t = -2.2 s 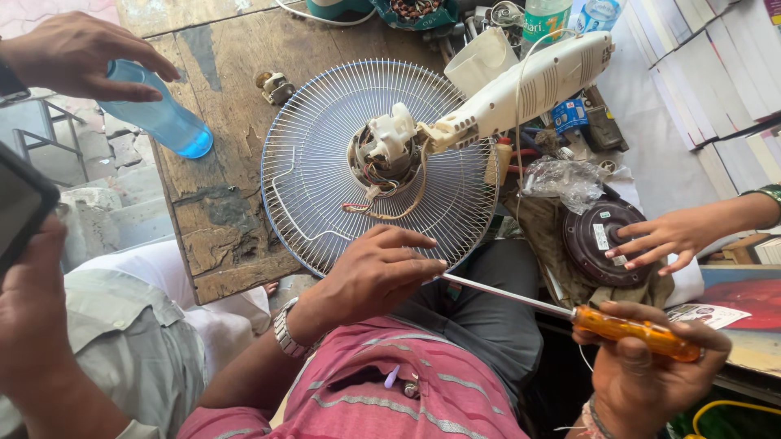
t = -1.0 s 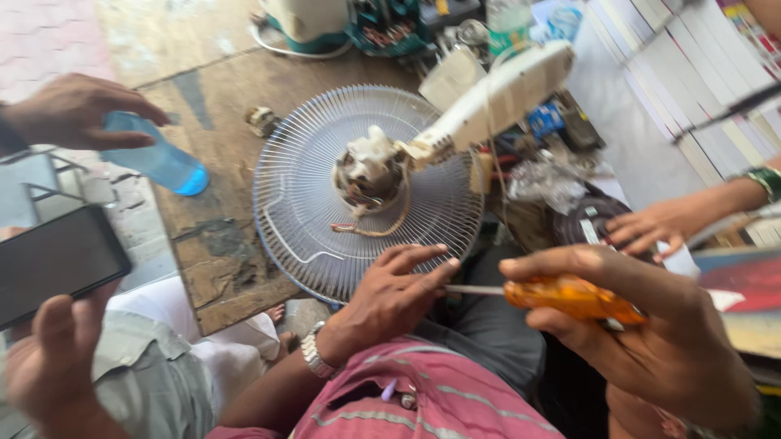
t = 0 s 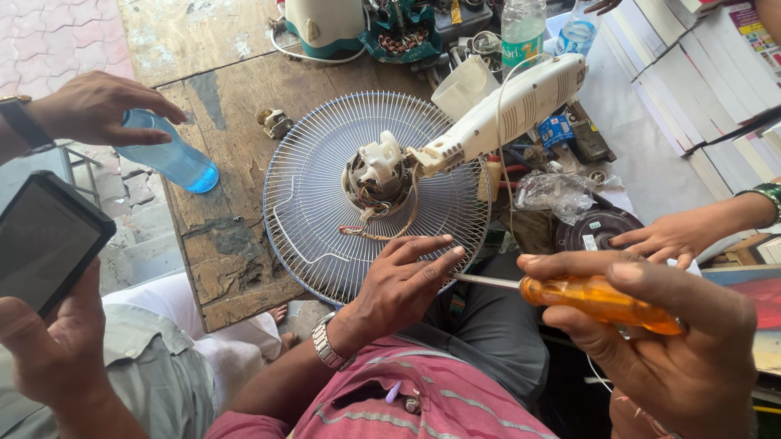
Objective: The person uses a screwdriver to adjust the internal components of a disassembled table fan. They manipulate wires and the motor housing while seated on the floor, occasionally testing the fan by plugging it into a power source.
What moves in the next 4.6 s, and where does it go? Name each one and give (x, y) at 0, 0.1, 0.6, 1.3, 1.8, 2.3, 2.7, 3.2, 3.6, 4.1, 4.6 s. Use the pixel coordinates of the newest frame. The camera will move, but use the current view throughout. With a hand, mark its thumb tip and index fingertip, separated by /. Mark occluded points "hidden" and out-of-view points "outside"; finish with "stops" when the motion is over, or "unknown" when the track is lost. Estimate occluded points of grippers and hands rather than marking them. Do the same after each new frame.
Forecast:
orange-handled screwdriver: (552, 291) (561, 281) (635, 245) (638, 212) (606, 211) (541, 155) (549, 151) (597, 143) stops
left hand: (449, 276)/(464, 247) (445, 270)/(462, 238) (485, 237)/(495, 191) (475, 264)/(477, 243) (485, 295)/(489, 285) (488, 289)/(499, 278) (505, 266)/(520, 243) (504, 252)/(515, 201) (517, 235)/(525, 196) (542, 216)/(546, 220) (548, 236)/(548, 235)
right hand: (568, 327)/(601, 258) (576, 311)/(607, 239) (665, 242)/(678, 158) (654, 208)/(744, 140) (618, 219)/(644, 216) (549, 170)/(554, 144) (549, 173)/(557, 149) (505, 259)/(496, 244) (510, 249)/(510, 242) (550, 207)/(556, 198) (560, 232)/(571, 222)

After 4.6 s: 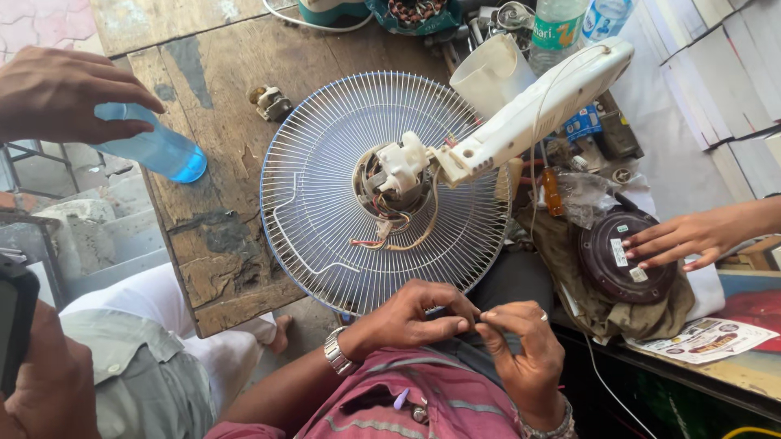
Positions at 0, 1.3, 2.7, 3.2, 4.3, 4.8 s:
left hand: (463, 329)/(466, 325) (443, 288)/(459, 289) (460, 312)/(476, 308) unknown
right hand: (477, 325)/(491, 317) (452, 299)/(458, 290) outside outside outside unknown

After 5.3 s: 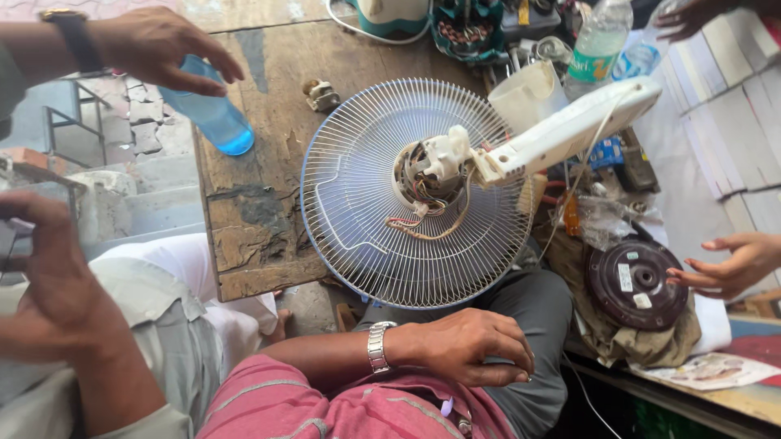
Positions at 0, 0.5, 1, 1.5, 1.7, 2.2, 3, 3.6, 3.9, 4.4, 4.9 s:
orange-handled screwdriver: (570, 205) (570, 205) (570, 205) (570, 205) (570, 205) (570, 205) (570, 205) (570, 205) (570, 205) (570, 205) (592, 181)
table fan with wire cage: (427, 183) (427, 183) (427, 183) (427, 183) (465, 166) (463, 174) (458, 180) (455, 177) (452, 179) (440, 185) (449, 179)
left hand: (520, 383)/(525, 376) (496, 318)/(499, 314) (478, 245)/(483, 226) (449, 39)/(417, 61) (455, 50)/(421, 75) (437, 68)/(401, 85) (418, 66)/(381, 75) (420, 63)/(383, 69) (417, 65)/(382, 70) (404, 73)/(368, 77) (410, 72)/(376, 79)
right hand: (715, 341)/(754, 334) (519, 336)/(521, 311) (510, 253)/(513, 238) (489, 268)/(487, 262) (488, 267)/(487, 261) (497, 274)/(495, 267) (511, 139)/(505, 134) (496, 147)/(488, 147) (488, 139)/(484, 143) (626, 95)/(627, 85) (585, 193)/(600, 180)

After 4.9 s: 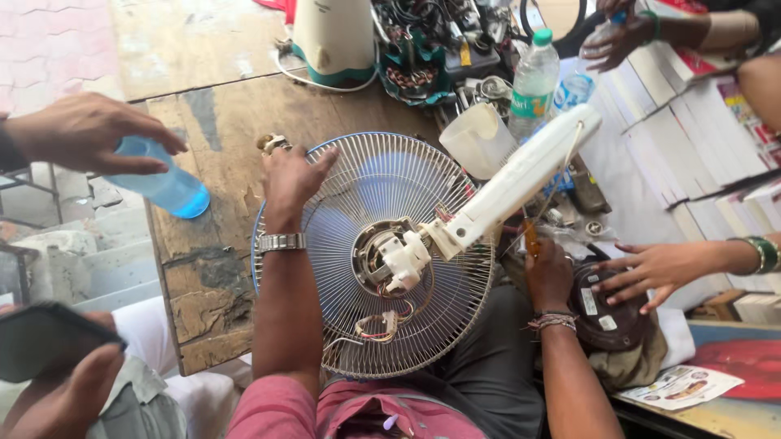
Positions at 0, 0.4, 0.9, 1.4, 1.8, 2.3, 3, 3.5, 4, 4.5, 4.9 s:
orange-handled screwdriver: (531, 237) (574, 230) (658, 223) (535, 252) (527, 250) (503, 252) (498, 237) (502, 236) (498, 240) (499, 243) (496, 247)
small metal spanner: hidden hidden hidden (555, 307) hidden hidden hidden hidden hidden (581, 300) (579, 297)
left hand: (336, 151)/(305, 155) (340, 148)/(310, 156) (343, 148)/(313, 149) (350, 139)/(318, 145) stops
right hand: (527, 248)/(539, 235) (580, 249)/(595, 234) (700, 263)/(705, 251) (550, 264)/(580, 225) (544, 270)/(583, 203) (497, 270)/(543, 210) (494, 256)/(533, 188) (497, 276)/(543, 210) (487, 272)/(525, 206) (501, 279)/(527, 229) (494, 280)/(533, 227)

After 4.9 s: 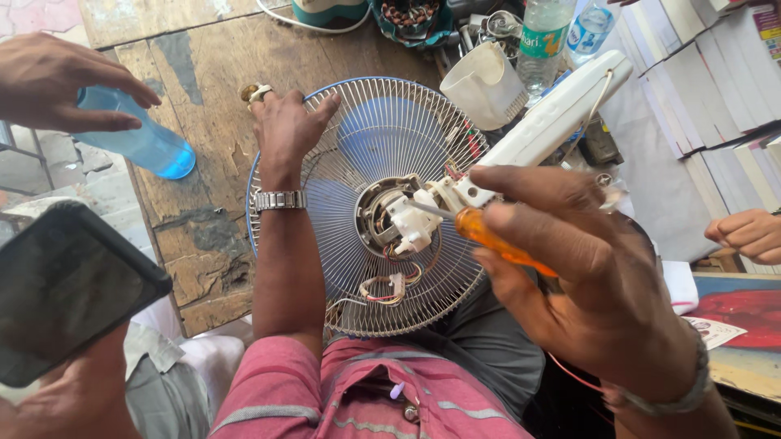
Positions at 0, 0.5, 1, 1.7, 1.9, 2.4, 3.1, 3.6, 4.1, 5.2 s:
orange-handled screwdriver: (476, 226) (474, 222) (583, 218) (589, 225) (568, 186) (583, 161) stops
table fan with wire cage: (389, 216) (388, 218) (381, 209) (415, 192) stops
white fan power cord: (588, 122) (588, 122) (588, 122) (588, 122) (588, 122) (588, 122) (588, 122) (588, 122) (693, 194) (581, 277)
left hand: (339, 98)/(301, 103) (338, 99)/(303, 104) (335, 116)/(299, 111) (301, 202)/(283, 181) (306, 196)/(291, 179) (308, 190)/(298, 176) (289, 191)/(291, 179) (496, 307)/(496, 300) (496, 331)/(499, 319) (503, 334)/(499, 323)
right hand: (475, 257)/(513, 208) (479, 258)/(500, 198) (602, 245)/(695, 217) (591, 245)/(606, 242) (567, 208)/(578, 202) (520, 292)/(527, 291) (481, 369)/(487, 354) (537, 244)/(557, 218) (545, 189)/(550, 181) (540, 424)/(538, 413)

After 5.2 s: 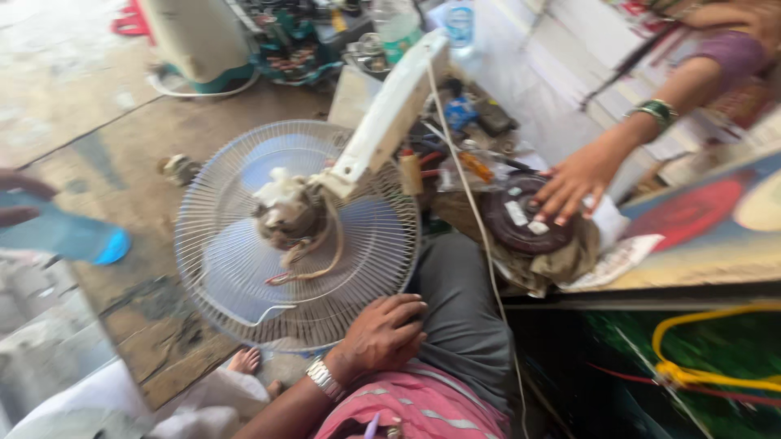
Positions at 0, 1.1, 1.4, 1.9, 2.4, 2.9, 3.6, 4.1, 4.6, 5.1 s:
white fan power cord: (491, 262) (493, 324) (486, 349) outside (565, 400) (565, 393) (576, 397) (577, 389) (568, 380) (576, 388)
left hand: (421, 339)/(415, 330) (451, 324)/(463, 305) (445, 337)/(458, 322) (413, 363)/(432, 343) (423, 347)/(434, 330) (428, 341)/(435, 326) (425, 338)/(432, 322) (423, 338)/(429, 323) (421, 338)/(428, 327) (426, 341)/(433, 328)
right hand: (520, 418)/(518, 407) (636, 363)/(643, 351) (710, 366)/(719, 360) outside outside outside outside outside outside outside

